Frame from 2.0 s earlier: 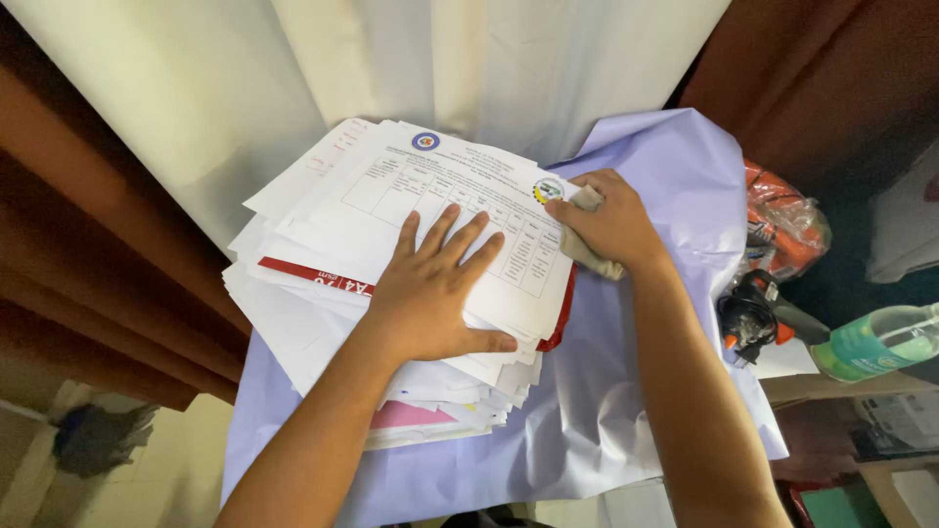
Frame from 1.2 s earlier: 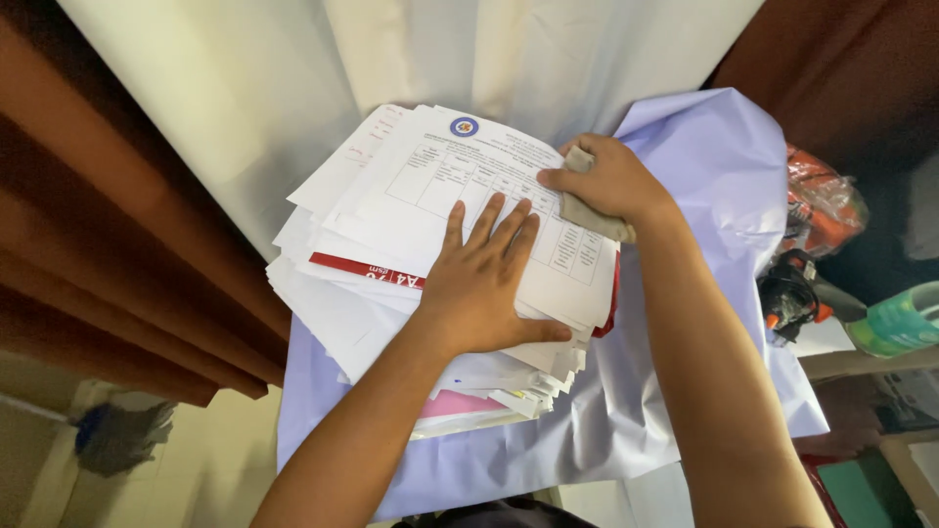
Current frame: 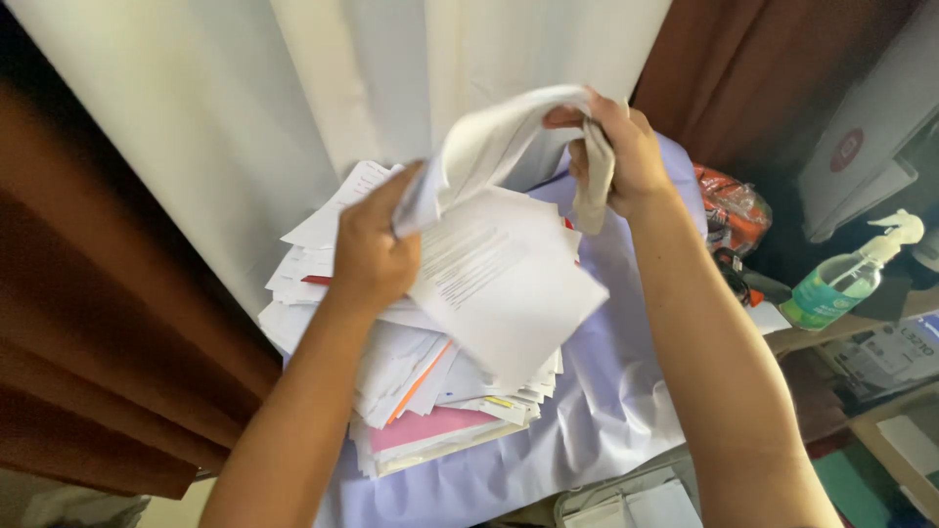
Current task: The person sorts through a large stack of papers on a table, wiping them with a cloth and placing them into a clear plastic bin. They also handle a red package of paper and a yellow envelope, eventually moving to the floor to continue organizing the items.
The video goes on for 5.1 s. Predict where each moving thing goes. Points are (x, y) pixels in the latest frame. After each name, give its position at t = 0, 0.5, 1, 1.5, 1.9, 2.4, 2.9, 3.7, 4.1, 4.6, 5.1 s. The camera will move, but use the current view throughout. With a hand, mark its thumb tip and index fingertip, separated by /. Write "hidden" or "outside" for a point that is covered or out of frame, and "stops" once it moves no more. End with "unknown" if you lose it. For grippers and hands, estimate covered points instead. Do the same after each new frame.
beige wiping cloth: (593, 179) (548, 203) (549, 250) (573, 180) (561, 154) (549, 202) (537, 222) (737, 364) outside outside outside
sheaf of printed forms with logos: (491, 154) (484, 140) (496, 244) (437, 102) (462, 79) (476, 104) (459, 113) (672, 222) (841, 333) outside outside
left hand: (412, 223)/(429, 164) (408, 155)/(410, 166) (416, 313)/(445, 265) (329, 76)/(351, 79) (391, 53)/(402, 47) (416, 135)/(421, 133) (405, 148)/(419, 149) (604, 211)/(617, 209) (828, 313)/(824, 307) outside outside
right hand: (592, 93)/(560, 119) (517, 156)/(520, 142) (519, 205)/(518, 197) (534, 137)/(534, 120) (531, 83)/(535, 72) (523, 144)/(524, 142) (507, 170)/(509, 165) (748, 289)/(736, 266) outside outside outside

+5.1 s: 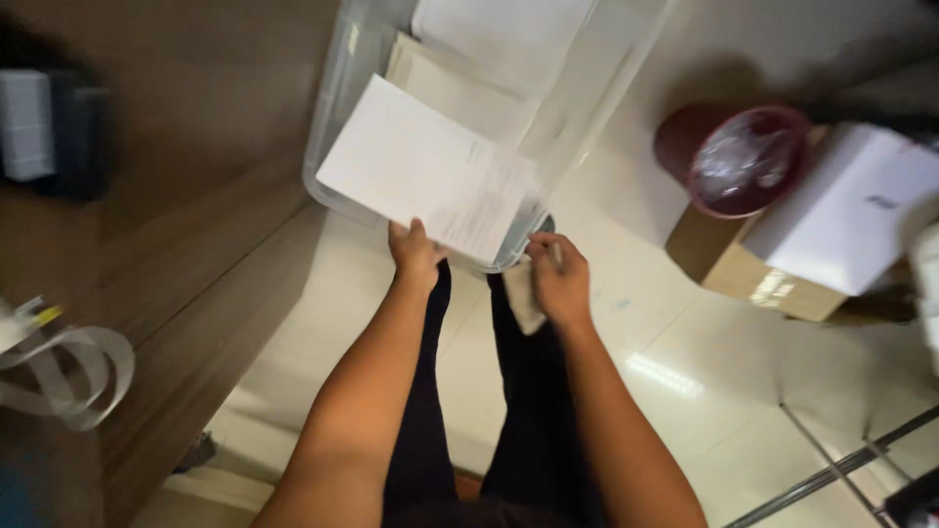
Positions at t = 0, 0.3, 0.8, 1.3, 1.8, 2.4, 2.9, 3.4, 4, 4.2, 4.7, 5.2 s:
beige wiping cloth: (525, 290) (486, 248) (464, 236) (492, 248) outside hidden hidden hidden hidden hidden hidden hidden
sheaf of printed forms with logos: (425, 169) (445, 130) (433, 147) (394, 118) (394, 118) (394, 118) (394, 118) hidden hidden hidden hidden hidden
left hand: (420, 222)/(409, 211) (442, 187)/(425, 177) (433, 199)/(426, 209) (477, 233)/(481, 235) outside unknown
right hand: (537, 247)/(534, 241) (490, 209)/(495, 200) (470, 227)/(490, 205) (497, 251)/(500, 229) outside unknown

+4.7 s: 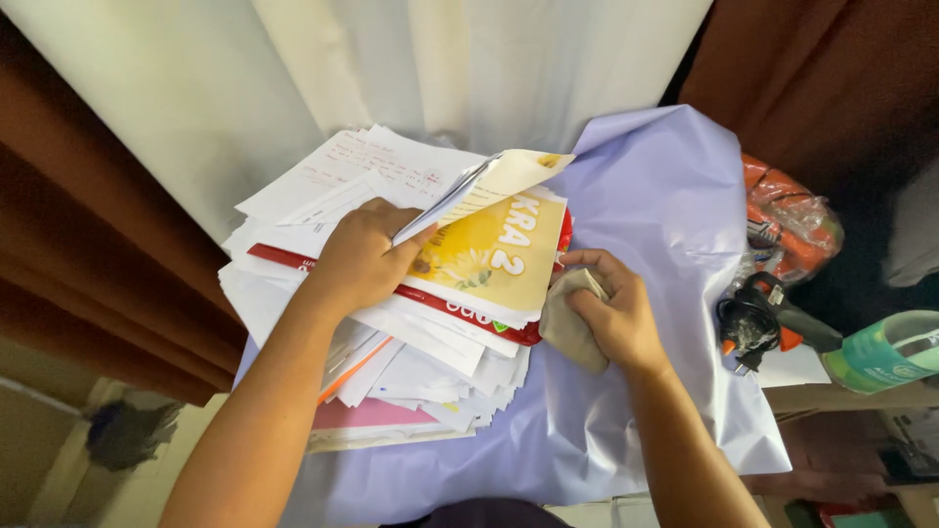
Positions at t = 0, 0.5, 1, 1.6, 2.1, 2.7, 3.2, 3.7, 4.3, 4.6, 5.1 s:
beige wiping cloth: (572, 318) (571, 322) (563, 323) (576, 305) (557, 317) (566, 152) (437, 90) (469, 105) (569, 209) (563, 234) (550, 162)
sheaf of text pages with colored highlights: (462, 188) (477, 226) (469, 197) (474, 207) (471, 220) outside outside outside outside (490, 201) (442, 79)
left hand: (431, 230)/(438, 224) (465, 304)/(446, 234) (431, 225)/(416, 251) (431, 230)/(429, 248) (430, 281)/(455, 244) (256, 15)/(296, 8) outside outside (253, 100)/(270, 77) (353, 303)/(381, 226) (301, 143)/(307, 128)
right hand: (574, 299)/(561, 263) (570, 296)/(545, 253) (566, 303)/(543, 279) (595, 282)/(573, 267) (561, 288)/(533, 278) (517, 66)/(549, 23) outside (396, 24)/outside (491, 174)/(500, 188) (525, 130)/(509, 138) (545, 66)/(533, 58)

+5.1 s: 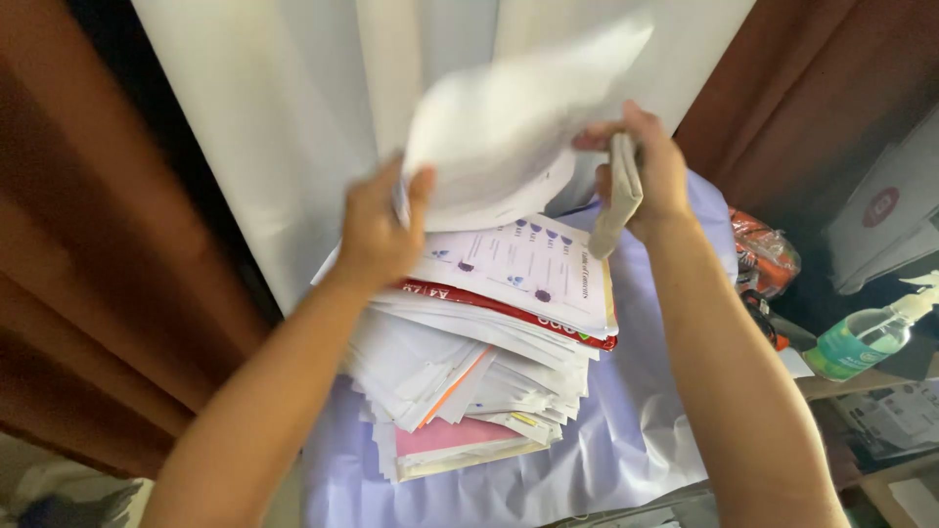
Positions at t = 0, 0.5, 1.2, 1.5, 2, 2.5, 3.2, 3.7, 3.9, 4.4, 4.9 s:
beige wiping cloth: (618, 195) (601, 205) (584, 241) (566, 242) (562, 224) (558, 205) (554, 273) (673, 349) (907, 411) outside outside
sheaf of text pages with colored highlights: (506, 132) (509, 92) (515, 114) (513, 150) (484, 191) (491, 121) (502, 129) (591, 188) (649, 242) outside outside
left hand: (433, 178)/(429, 167) (451, 47)/(448, 25) (458, 150)/(455, 130) (449, 156)/(454, 153) (441, 172)/(446, 144) (450, 163)/(455, 142) (448, 164)/(456, 148) (526, 193)/(540, 178) (590, 237)/(604, 225) outside outside
right hand: (621, 120)/(600, 116) (564, 145)/(563, 139) (551, 170)/(564, 171) (548, 177)/(546, 171) (557, 198)/(562, 181) (550, 130)/(537, 131) (528, 209)/(528, 205) (686, 271)/(651, 272) outside outside outside

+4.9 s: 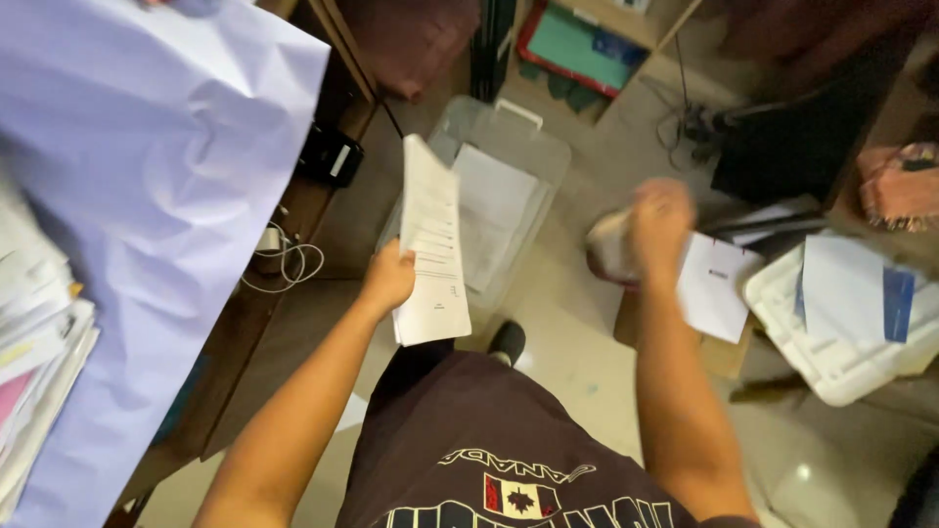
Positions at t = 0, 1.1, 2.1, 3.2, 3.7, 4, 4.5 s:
beige wiping cloth: (610, 246) (485, 253) (491, 194) (497, 142) (519, 227) (522, 229) (406, 244)
sheaf of text pages with colored highlights: (433, 242) (491, 231) (482, 164) (472, 183) stops
left hand: (415, 255)/(419, 246) (470, 219)/(472, 223) (467, 161)/(460, 153) (476, 108)/(459, 86) (488, 217)/(498, 226) (517, 206)/(513, 214) (370, 303)/(374, 298)
right hand: (652, 191)/(648, 191) (501, 224)/(502, 232) (508, 174)/(499, 182) (518, 113)/(505, 127) (529, 205)/(522, 199) (523, 219)/(516, 222) (445, 245)/(423, 225)

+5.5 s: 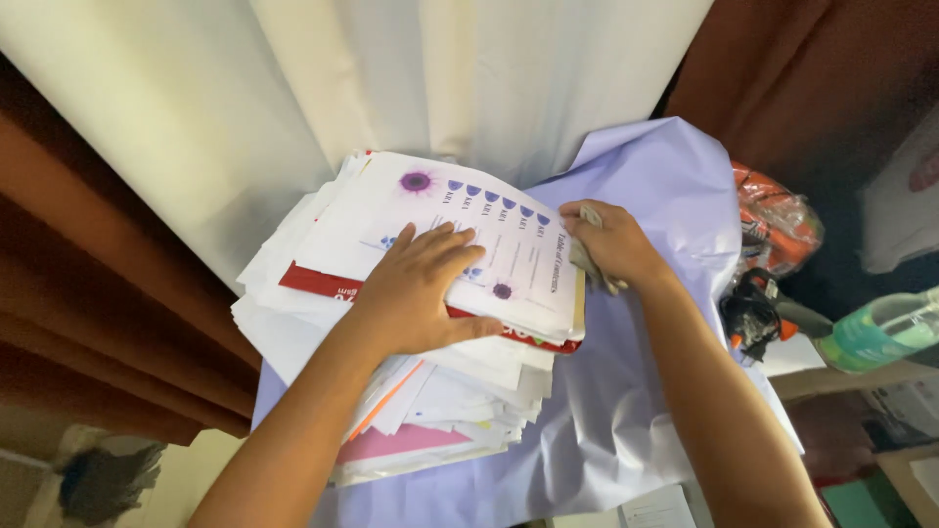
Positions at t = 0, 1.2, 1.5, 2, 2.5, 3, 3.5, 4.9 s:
beige wiping cloth: (590, 252) (617, 284) (607, 275) (596, 264) (599, 246) (580, 224) (657, 227) outside
sheaf with purple table of contents page: (462, 242) (470, 226) (476, 232) (458, 208) (480, 224) (430, 139) (294, 133) outside
yellow printed envelope: hidden hidden hidden hidden hidden (523, 213) (485, 229) (485, 229)
left hand: (496, 328)/(474, 255) (478, 264)/(472, 253) (507, 329)/(483, 259) (472, 254)/(464, 235) (500, 275)/(491, 245) (412, 196)/(413, 204) (225, 214)/(253, 175) outside
right hand: (570, 221)/(564, 213) (590, 236)/(570, 253) (579, 232)/(565, 232) (575, 217)/(558, 222) (574, 254)/(581, 236) (549, 219)/(551, 190) (661, 207)/(680, 168) outside

